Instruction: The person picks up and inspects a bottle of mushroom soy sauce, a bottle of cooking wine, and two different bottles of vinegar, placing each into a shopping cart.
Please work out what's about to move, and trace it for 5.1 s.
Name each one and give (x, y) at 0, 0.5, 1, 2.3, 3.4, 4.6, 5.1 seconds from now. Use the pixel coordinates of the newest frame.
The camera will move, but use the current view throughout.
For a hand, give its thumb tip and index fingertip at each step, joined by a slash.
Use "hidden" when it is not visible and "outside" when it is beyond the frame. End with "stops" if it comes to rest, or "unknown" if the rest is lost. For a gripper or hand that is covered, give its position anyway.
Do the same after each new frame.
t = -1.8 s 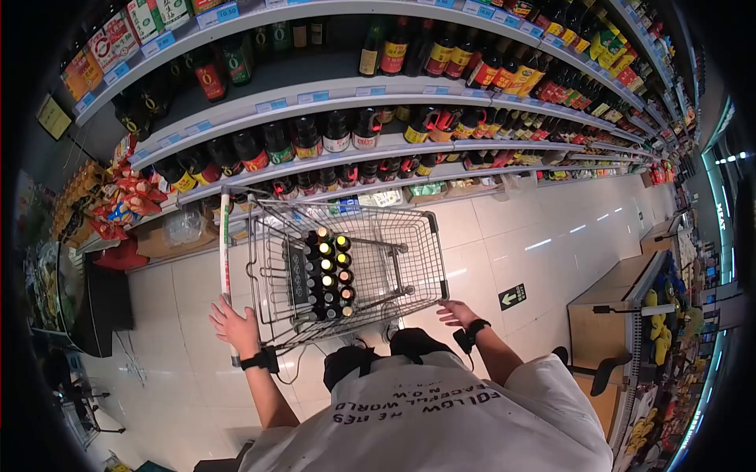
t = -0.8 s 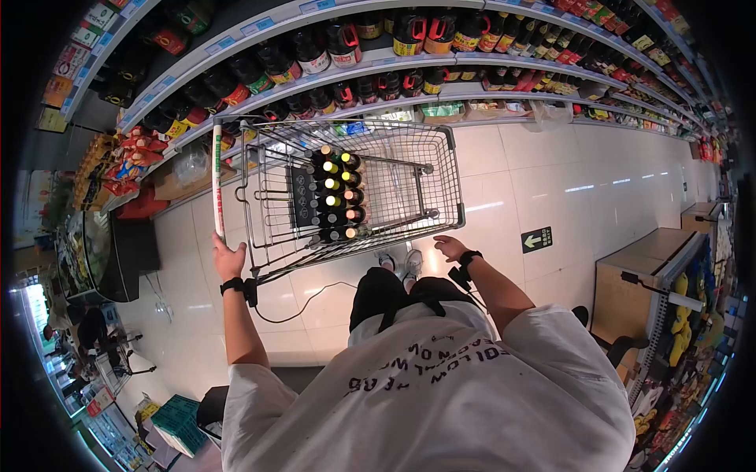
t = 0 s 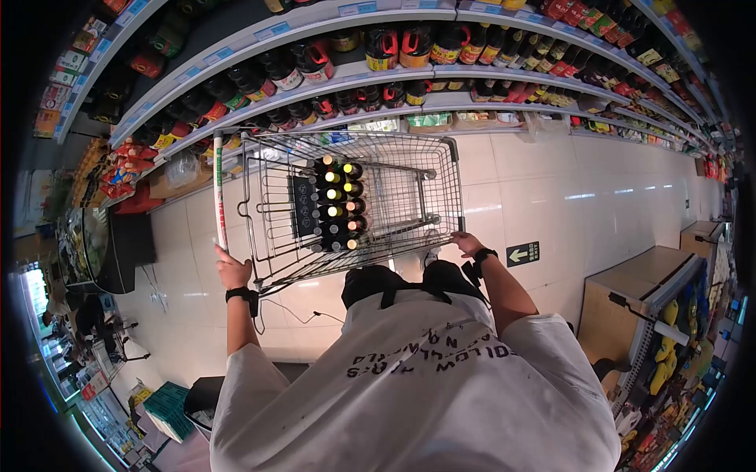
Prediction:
metal wire shopping cart: (352, 201) (373, 196) (390, 190) (399, 190) stops
dark soy sauce bottle with red label: outside outside outside outside (398, 37) (399, 61) (430, 144)
left hand: (246, 261)/(212, 245) (270, 255)/(233, 240) (291, 251)/(250, 236) outside (420, 115)/(418, 133) (246, 196)/(233, 102) (276, 77)/(333, 26)
right hand: (450, 237)/(449, 234) (501, 235)/(497, 234) (501, 245)/(498, 245) outside (482, 47)/(444, 40) (521, 112)/(465, 98) (537, 193)/(500, 171)

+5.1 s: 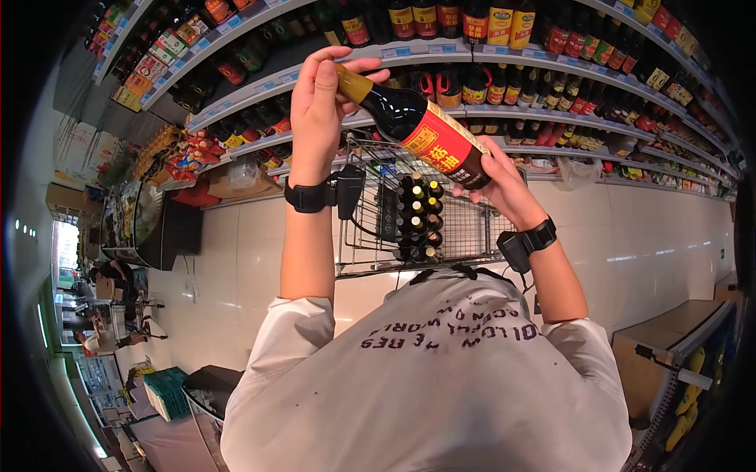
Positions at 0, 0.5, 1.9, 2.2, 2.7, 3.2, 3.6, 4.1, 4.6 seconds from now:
dark soy sauce bottle with red label: (416, 126) (462, 165) (470, 162) (472, 164) (469, 171) (468, 182) (467, 189) (462, 194) (466, 197)
left hand: (320, 60)/(345, 49) (393, 117)/(393, 110) (392, 138)/(389, 135) (385, 144)/(383, 139) (381, 164)/(374, 146) (387, 171)/(378, 156) (385, 180)/(377, 169) (378, 181)/(376, 165) (399, 183)/(386, 167)
right hand: (487, 149)/(465, 143) (513, 159)/(490, 176) (543, 153)/(501, 154) (540, 167)/(504, 163) (532, 184)/(503, 151) (535, 160)/(502, 189) (527, 160)/(501, 193) (521, 172)/(497, 194) (522, 173)/(493, 192)

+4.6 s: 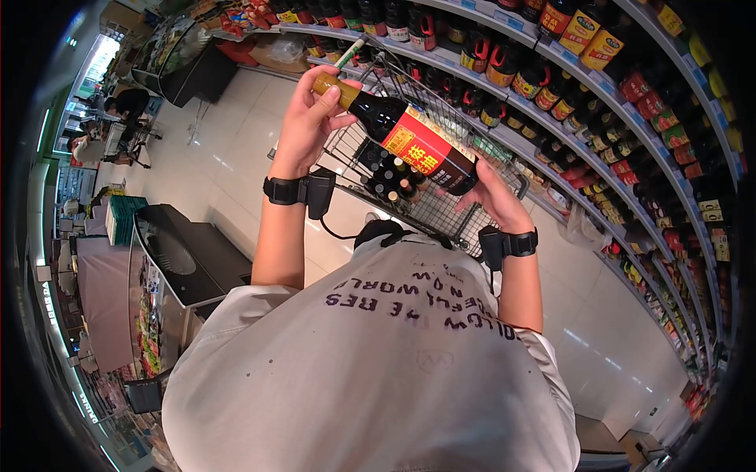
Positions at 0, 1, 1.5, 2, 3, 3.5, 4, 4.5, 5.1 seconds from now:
dark soy sauce bottle with red label: (404, 136) (466, 118) (459, 172) (420, 204) (413, 208) stops
left hand: (336, 86)/(339, 70) (408, 90)/(417, 81) (462, 161)/(463, 151) (422, 205)/(423, 198) (412, 208)/(416, 203) (412, 210)/(413, 200) (383, 107)/(389, 110) outside outside
right hand: (484, 149)/(447, 155) (539, 128)/(505, 134) (479, 174)/(470, 177) (431, 202)/(426, 201) (416, 213)/(413, 210) (421, 210)/(417, 211) (488, 244)/(481, 243) (560, 50)/(561, 45) (563, 34)/(564, 26)

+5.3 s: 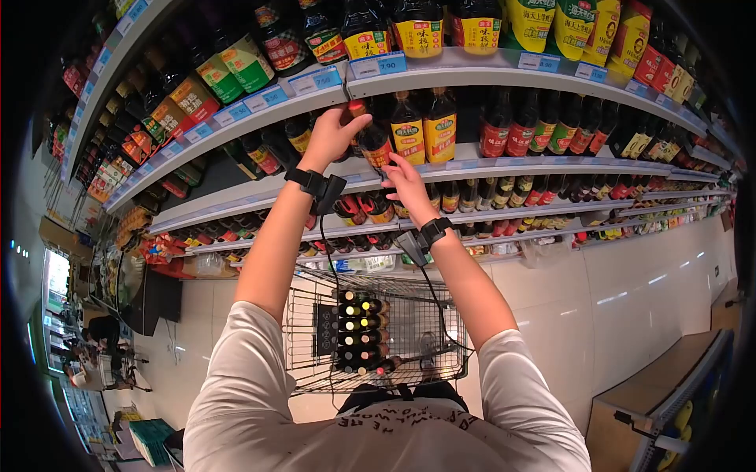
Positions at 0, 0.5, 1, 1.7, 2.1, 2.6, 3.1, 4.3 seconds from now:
dark soy sauce bottle with red label: (373, 142) (312, 203) (277, 366) (261, 379) (258, 381) (258, 380) (272, 378) (270, 369)
left hand: (368, 120)/(361, 113) (219, 242)/(218, 215) (194, 386)/(193, 353) (186, 403)/(175, 377) (184, 405)/(175, 381) (186, 403)/(179, 384) (188, 404)/(190, 391) (190, 387)/(190, 368)
right hand: (391, 171)/(390, 154) (364, 249)/(362, 211) (288, 422)/(282, 384) (267, 442)/(264, 404) (261, 443)/(258, 404) (256, 442)/(257, 403) (280, 412)/(271, 402) (268, 406)/(272, 391)

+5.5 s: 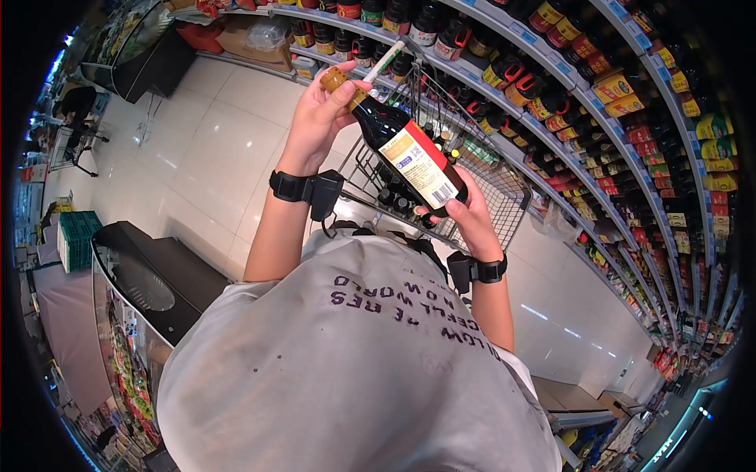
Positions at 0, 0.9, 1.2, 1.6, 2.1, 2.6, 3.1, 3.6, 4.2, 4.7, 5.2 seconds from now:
dark soy sauce bottle with red label: (399, 144) (401, 151) (407, 151) (403, 155) (420, 158) (426, 162) (461, 167) (490, 190) (466, 195) (461, 198) (456, 201)
left hand: (350, 83)/(354, 68) (337, 95)/(358, 83) (355, 88)/(372, 85) (354, 94)/(367, 97) (378, 110)/(389, 94) (392, 111)/(399, 112) (416, 125)/(422, 112) (498, 191)/(500, 178) (460, 206)/(457, 198) (455, 207)/(452, 198) (448, 209)/(446, 202)
right hand: (447, 198)/(440, 168) (457, 182)/(430, 175) (440, 196)/(440, 167) (452, 186)/(438, 173) (480, 174)/(437, 179) (475, 187)/(459, 183) (512, 185)/(481, 185) (500, 199)/(481, 202) (468, 198)/(462, 197) (459, 198)/(452, 199) (452, 205)/(446, 205)

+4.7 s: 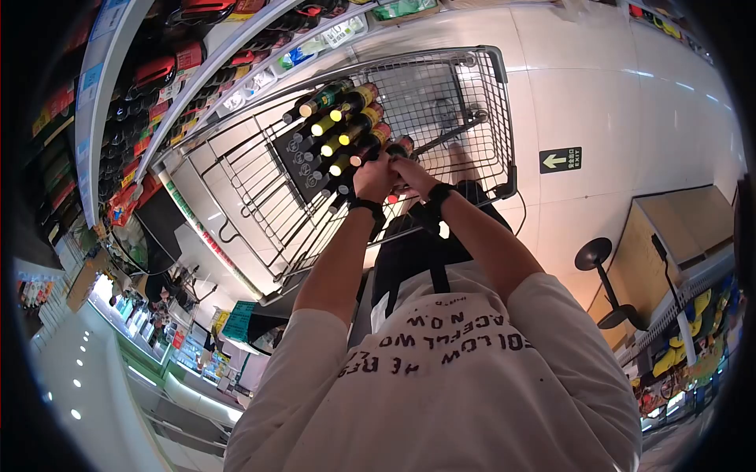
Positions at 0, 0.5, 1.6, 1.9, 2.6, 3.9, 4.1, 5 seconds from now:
dark soy sauce bottle with red label: (397, 152) (397, 154) (388, 178) (388, 178) (388, 178) hidden hidden hidden
left hand: (397, 172)/(387, 162) (394, 176)/(386, 170) (83, 362)/(56, 310) unknown

